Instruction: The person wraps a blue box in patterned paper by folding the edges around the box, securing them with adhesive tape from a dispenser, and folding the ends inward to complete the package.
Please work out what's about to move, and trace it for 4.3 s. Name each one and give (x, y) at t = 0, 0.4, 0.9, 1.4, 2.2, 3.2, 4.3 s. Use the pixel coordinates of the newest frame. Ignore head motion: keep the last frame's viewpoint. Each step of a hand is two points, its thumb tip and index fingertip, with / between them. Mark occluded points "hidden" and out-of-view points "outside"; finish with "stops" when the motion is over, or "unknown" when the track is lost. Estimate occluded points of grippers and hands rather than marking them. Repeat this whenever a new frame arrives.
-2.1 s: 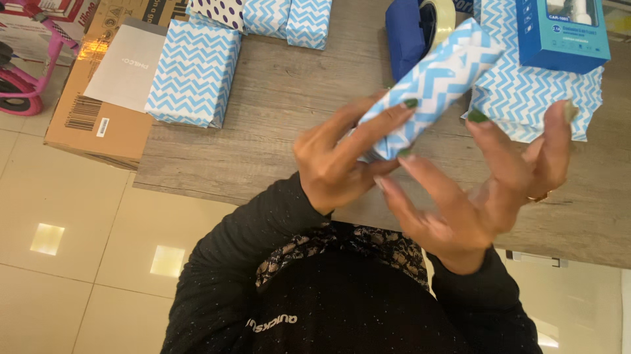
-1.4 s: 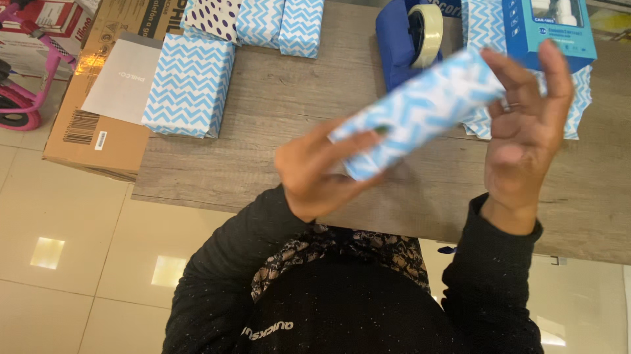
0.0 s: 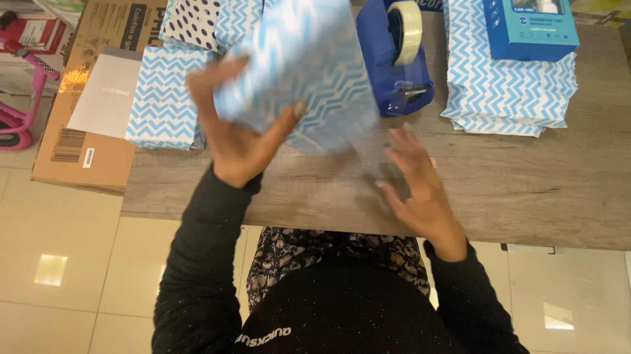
box wrapped in blue zigzag paper: (301, 79) (341, 118) (337, 120) (331, 119) (330, 114) (335, 119) (328, 123)
strip of clear tape: hidden hidden hidden (407, 86) (375, 151) stops
left hand: (291, 104)/(240, 70) (343, 171)/(341, 175) (346, 174)/(341, 141) (346, 168)/(340, 141) (346, 161)/(349, 160) (347, 168)/(350, 164) (347, 169)/(348, 169)
right hand: (378, 183)/(385, 147) (415, 107)/(413, 116) (397, 84)/(407, 84) (396, 93)/(403, 87) (385, 157)/(392, 166) (374, 138)/(399, 120) (385, 128)/(381, 131)

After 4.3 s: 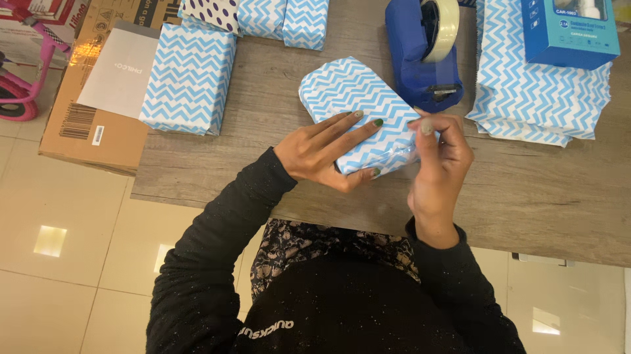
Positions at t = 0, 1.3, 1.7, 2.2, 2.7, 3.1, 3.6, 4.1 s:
box wrapped in blue zigzag paper: (359, 117) (363, 118) (338, 85) (404, 158) (403, 154) (406, 158) (400, 164) (408, 149)
left hand: (372, 166)/(376, 167) (362, 166)/(365, 168) (326, 122)/(275, 105) (346, 80)/(388, 109) (364, 184)/(338, 137) (361, 186)/(341, 147) (355, 191)/(346, 166) (361, 179)/(364, 159)
right hand: (422, 126)/(415, 129) (404, 129)/(411, 105) (509, 128)/(474, 86) (435, 143)/(457, 105) (409, 185)/(418, 140) (420, 189)/(467, 128) (445, 270)/(382, 155) (427, 181)/(479, 154)

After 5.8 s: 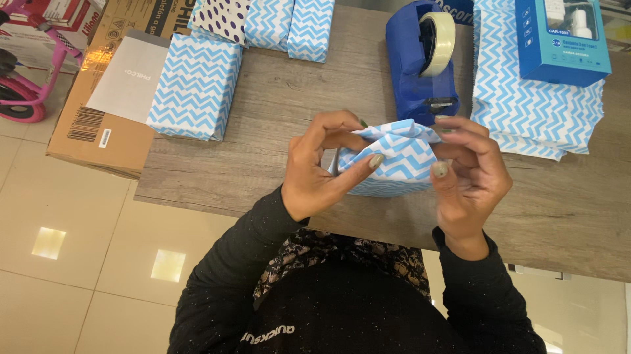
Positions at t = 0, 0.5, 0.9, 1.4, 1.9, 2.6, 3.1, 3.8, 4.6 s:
box wrapped in blue zigzag paper: (390, 159) (393, 155) (392, 156) (392, 153) (393, 154) (393, 167) stops
left hand: (376, 157)/(361, 125) (379, 152)/(375, 114) (375, 145)/(359, 93) (383, 153)/(376, 142) (383, 166)/(382, 137) (380, 171)/(381, 150) (384, 174)/(382, 159) (378, 169)/(390, 155) (382, 163)/(382, 129)
right hand: (435, 161)/(441, 136) (419, 159)/(452, 133) (422, 150)/(433, 139) (420, 160)/(426, 146) (423, 168)/(431, 159) (427, 134)/(422, 137) (427, 141)/(417, 154) (414, 155)/(417, 156) (411, 165)/(417, 178)

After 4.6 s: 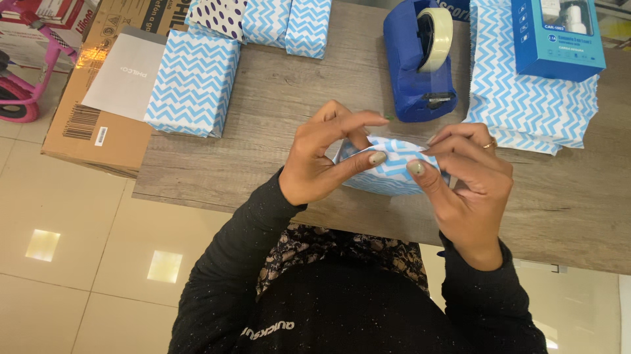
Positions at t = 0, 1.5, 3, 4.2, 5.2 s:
box wrapped in blue zigzag paper: (391, 166) (398, 167) (402, 169) (396, 91) (398, 88)
left hand: (382, 158)/(381, 124) (393, 167)/(393, 160) (392, 200)/(400, 181) (388, 96)/(401, 63) (388, 98)/(408, 60)
right hand: (410, 159)/(416, 172) (405, 164)/(407, 161) (431, 156)/(447, 138) (445, 77)/(438, 83) (430, 103)/(435, 117)

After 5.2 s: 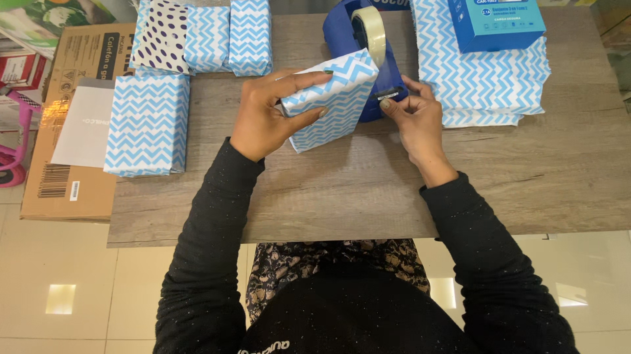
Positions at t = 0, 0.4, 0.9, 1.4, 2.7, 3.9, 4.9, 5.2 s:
box wrapped in blue zigzag paper: (330, 98) (328, 100) (347, 157) (338, 170) (335, 188) (360, 162) (377, 168) (375, 171)
strip of clear tape: (385, 95) (387, 106) (372, 83) (347, 96) (352, 118) (386, 138) (408, 138) hidden
left hand: (326, 109)/(330, 71) (323, 113)/(328, 78) (338, 169)/(352, 144) (326, 181)/(337, 159) (326, 195)/(340, 172) (361, 179)/(341, 172) (363, 188)/(357, 182) (364, 187)/(378, 176)
right hand: (380, 100)/(388, 112) (382, 107)/(392, 114) (373, 90)/(376, 90) (343, 101)/(344, 83) (351, 117)/(358, 117) (375, 140)/(382, 143) (393, 152)/(402, 120) (390, 148)/(381, 144)

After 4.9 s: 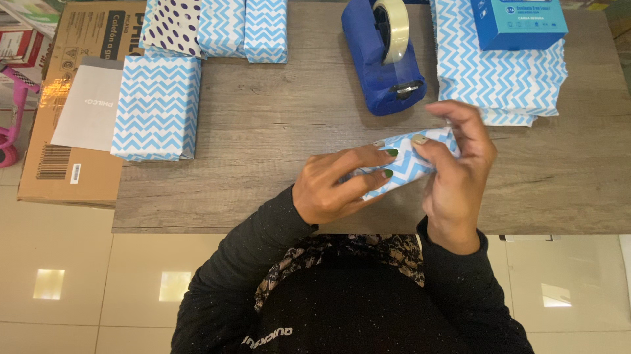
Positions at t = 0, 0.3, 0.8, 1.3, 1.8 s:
box wrapped in blue zigzag paper: (402, 162) (400, 165) (391, 147) (378, 131) (258, 98)
left hand: (387, 182)/(382, 175) (386, 182)/(406, 170) (385, 168)/(396, 143) (357, 173)/(338, 108) (227, 149)/(209, 123)
right hand: (419, 146)/(430, 114) (416, 143)/(406, 138) (440, 126)/(404, 107) (384, 167)/(394, 121) (283, 152)/(288, 105)

